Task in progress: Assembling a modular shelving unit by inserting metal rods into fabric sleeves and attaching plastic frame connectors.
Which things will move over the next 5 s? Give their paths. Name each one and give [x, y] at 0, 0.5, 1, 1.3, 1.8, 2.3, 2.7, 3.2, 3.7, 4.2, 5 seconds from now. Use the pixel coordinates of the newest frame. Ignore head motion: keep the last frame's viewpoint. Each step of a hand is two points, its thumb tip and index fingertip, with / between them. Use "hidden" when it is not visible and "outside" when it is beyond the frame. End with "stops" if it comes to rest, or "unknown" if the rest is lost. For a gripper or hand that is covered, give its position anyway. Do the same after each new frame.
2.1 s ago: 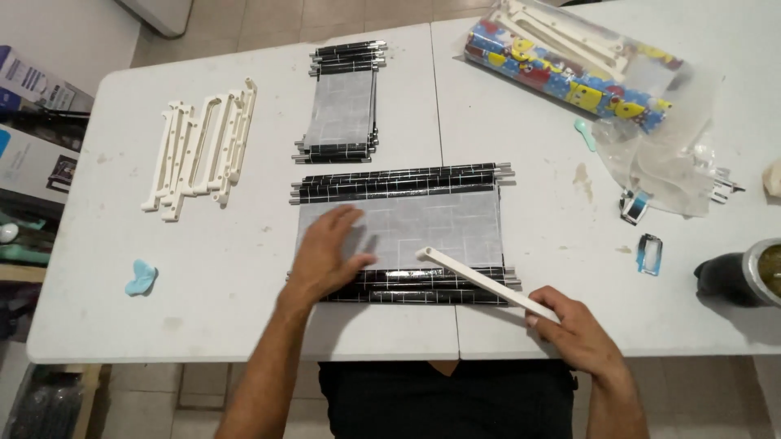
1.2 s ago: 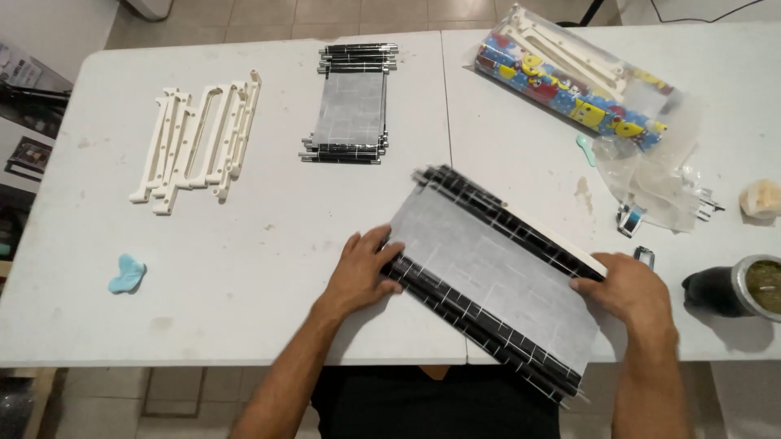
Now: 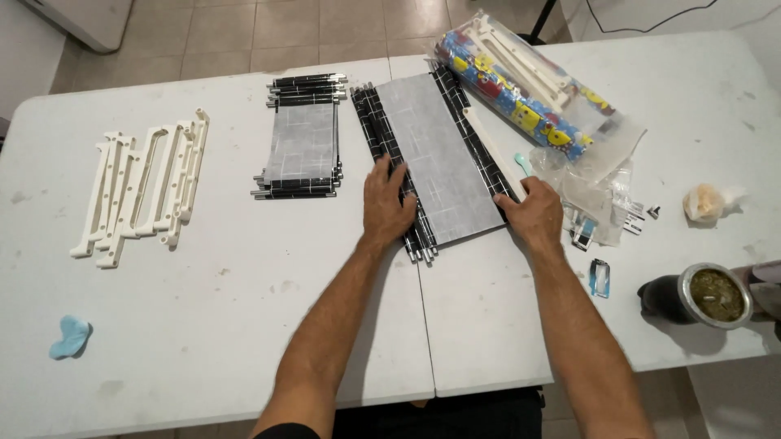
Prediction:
white plastic frame connector: [497, 156] [481, 172] [394, 295] [363, 381] [468, 289] [466, 289] [451, 276] [454, 308] [449, 327] [459, 344] [462, 348]
black patterned fabric shelf panel with rods: [437, 161] [431, 170] [344, 237] [322, 331] [313, 354] [309, 344] [306, 334] [306, 334] [299, 340] [275, 350] [246, 340]
left hand: [410, 194]/[406, 163] [437, 242]/[424, 217] [332, 267]/[343, 236] [235, 349]/[226, 342] [357, 315]/[356, 302] [396, 279]/[392, 265] [387, 259]/[388, 255] [397, 263]/[393, 259] [399, 268]/[402, 263] [399, 280]/[406, 279] [403, 283]/[414, 278]
right hand: [496, 197]/[518, 191] [490, 216]/[499, 210] [452, 304]/[447, 294] [405, 380]/[402, 365] [492, 318]/[473, 313] [481, 310]/[472, 299] [460, 281]/[441, 272] [450, 289]/[441, 252] [443, 286]/[433, 250] [444, 300]/[439, 253] [455, 303]/[455, 251]

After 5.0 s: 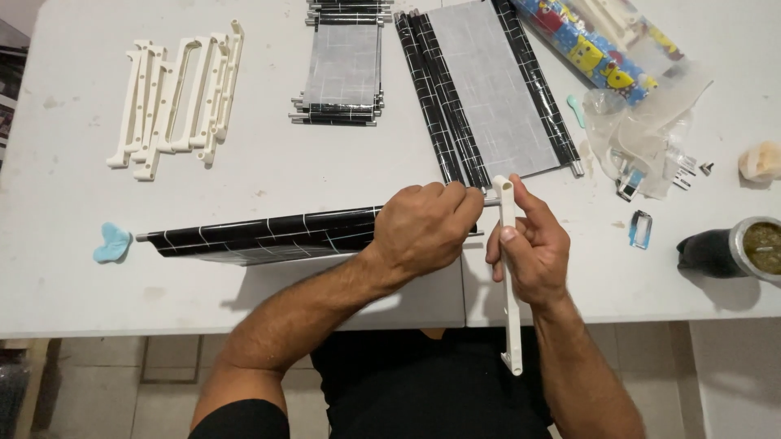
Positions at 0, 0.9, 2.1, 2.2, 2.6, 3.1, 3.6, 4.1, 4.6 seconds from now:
white plastic frame connector: [511, 276] [465, 207] [465, 171] [464, 179] [461, 184] [466, 186] [469, 196] [464, 194] [464, 190]
black patterned fabric shelf panel with rods: [311, 239] [318, 222] [344, 173] [343, 181] [342, 202] [342, 204] [332, 219] [336, 222] [343, 216]
left hand: [462, 204]/[470, 202] [435, 153]/[433, 153] [448, 225]/[442, 230] [444, 233]/[440, 238] [463, 242]/[449, 245] [465, 240]/[454, 245] [479, 249]/[470, 247] [474, 253]/[466, 256] [469, 253]/[464, 253]
right hand: [507, 231]/[514, 179] [472, 284]/[484, 212] [476, 221]/[481, 193] [474, 229]/[478, 201] [480, 229]/[491, 208] [484, 233]/[489, 207] [509, 227]/[479, 203] [495, 239]/[476, 201] [482, 234]/[474, 201]

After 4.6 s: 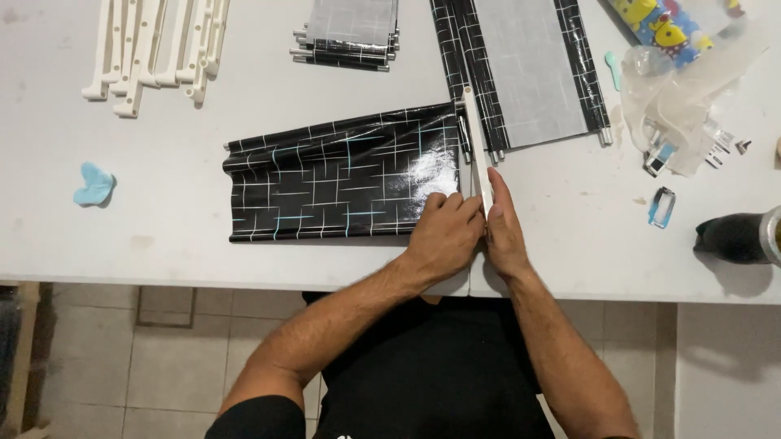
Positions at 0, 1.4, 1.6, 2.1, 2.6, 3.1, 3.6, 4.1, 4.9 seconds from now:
white plastic frame connector: [480, 155] [451, 180] [438, 179] [395, 197] [247, 208] [245, 197] [245, 197] [245, 197] [240, 210]
white plastic frame connector: [220, 24] hidden hidden hidden hidden outside [284, 18] [598, 216] [547, 242]
black patterned fabric shelf panel with rods: [345, 174] [466, 127] [473, 119] [514, 101] [373, 201] [380, 197] [380, 197] [369, 199] [368, 220]
left hand: [481, 225]/[475, 224] [385, 160]/[381, 159] [384, 159]/[380, 166] [347, 136]/[355, 123] [297, 138]/[300, 140] [216, 64]/[207, 63] [278, 128]/[271, 116] [470, 154]/[469, 136] [504, 166]/[490, 164]
right hand: [499, 206]/[491, 168] [519, 157]/[530, 154] [511, 168]/[521, 172] [471, 212]/[478, 214] [472, 304]/[459, 285] [516, 235]/[518, 235] [526, 227]/[529, 229] [590, 201]/[575, 180] [528, 206]/[533, 159]

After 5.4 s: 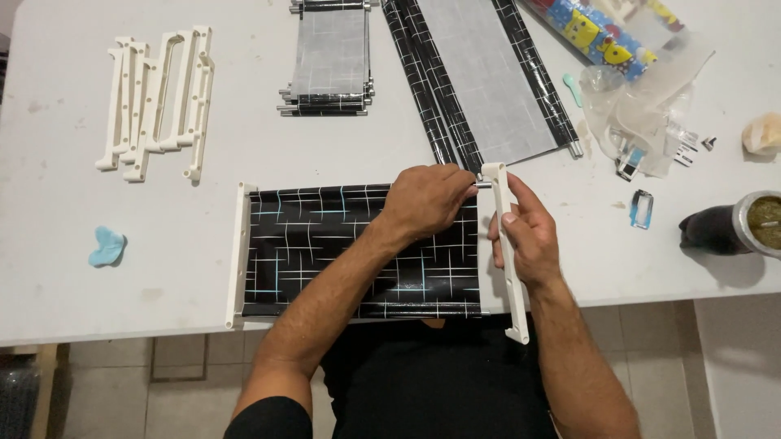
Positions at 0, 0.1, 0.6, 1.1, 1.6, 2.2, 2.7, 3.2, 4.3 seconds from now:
white plastic frame connector: [238, 255] [238, 254] [227, 251] [198, 271] [214, 264] [221, 253] [221, 257] [221, 257] [208, 244]
white plastic frame connector: [509, 252] [511, 254] [496, 268] [486, 275] [475, 258] [454, 217] [457, 205] [444, 207] [388, 243]
black patterned fabric shelf panel with rods: [361, 251] [361, 251] [356, 250] [346, 254] [353, 242] [340, 238] [340, 231] [346, 232] [377, 204]
left hand: [475, 187]/[466, 186] [474, 188]/[467, 186] [473, 190]/[471, 191] [473, 185]/[471, 192] [463, 167]/[465, 178] [450, 241]/[439, 244] [454, 265]/[454, 263] [404, 270]/[395, 236] [217, 212]/[228, 206]
right hand: [508, 218]/[507, 174] [508, 217]/[507, 172] [501, 220]/[502, 174] [497, 215]/[506, 169] [477, 209]/[491, 155] [470, 280]/[483, 244] [475, 277]/[486, 242] [472, 271]/[475, 238] [348, 158]/[361, 158]

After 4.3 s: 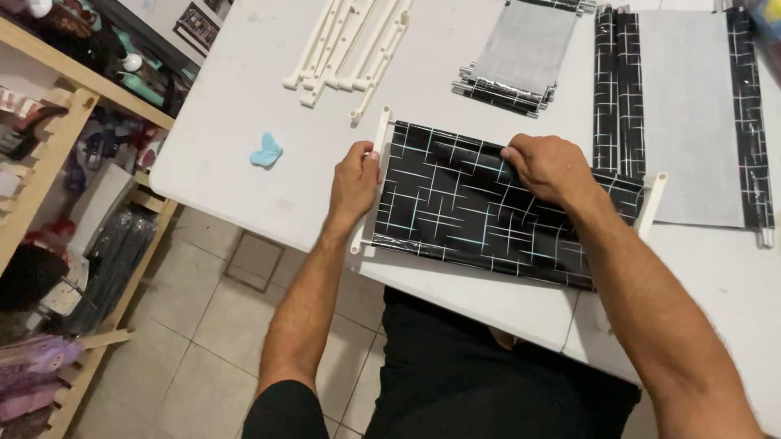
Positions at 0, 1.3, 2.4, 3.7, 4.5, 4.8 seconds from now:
white plastic frame connector: [373, 179] [377, 175] [493, 182] stops
white plastic frame connector: [642, 232] [642, 232] [647, 236] [629, 232] [622, 231] [613, 232]
black patterned fabric shelf panel with rods: [500, 205] [485, 216] [465, 205] stops
left hand: [375, 155]/[382, 154] [382, 154]/[385, 150] [580, 306]/[574, 291] [602, 301]/[590, 299] [599, 295]/[586, 295] [587, 301]/[597, 292]
right hand: [506, 150]/[513, 155] [407, 252]/[413, 248] [589, 321]/[623, 289] [601, 312]/[613, 291] stops

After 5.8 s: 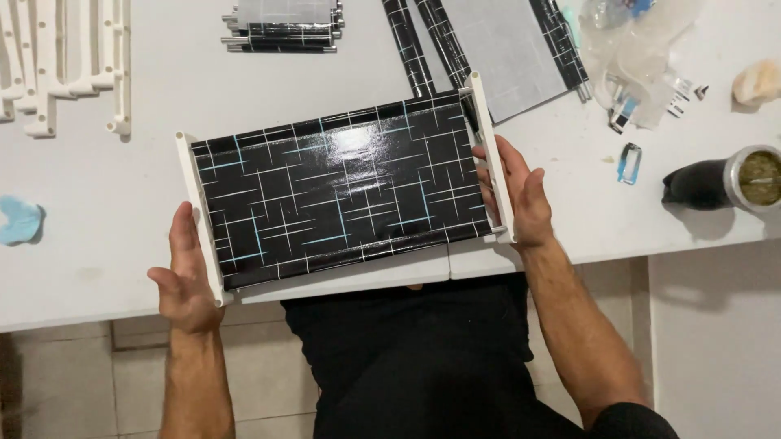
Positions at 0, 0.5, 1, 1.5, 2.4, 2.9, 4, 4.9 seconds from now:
white plastic frame connector: [201, 219] [263, 188] [270, 177] [162, 198] hidden hidden [157, 238] hidden
white plastic frame connector: [493, 156] [519, 164] [530, 164] [561, 161] [600, 255] [608, 245] [652, 159] [441, 142]
black patterned fabric shelf panel with rods: [342, 189] [362, 188] [374, 183] [373, 181] [397, 262] [409, 253] [418, 198] outside
left hand: [140, 275]/[180, 208] [192, 253]/[213, 190] [213, 244]/[226, 185] [111, 220]/[110, 143] [76, 233]/[224, 187] [97, 235]/[235, 188] [204, 191]/[283, 165] [250, 118]/[267, 114]
right hand: [548, 168]/[494, 138] [556, 206]/[526, 151] [577, 208]/[537, 150] [580, 159]/[597, 114] [722, 223]/[625, 165] [735, 226]/[627, 167] [604, 136]/[516, 127] [480, 166]/[521, 139]

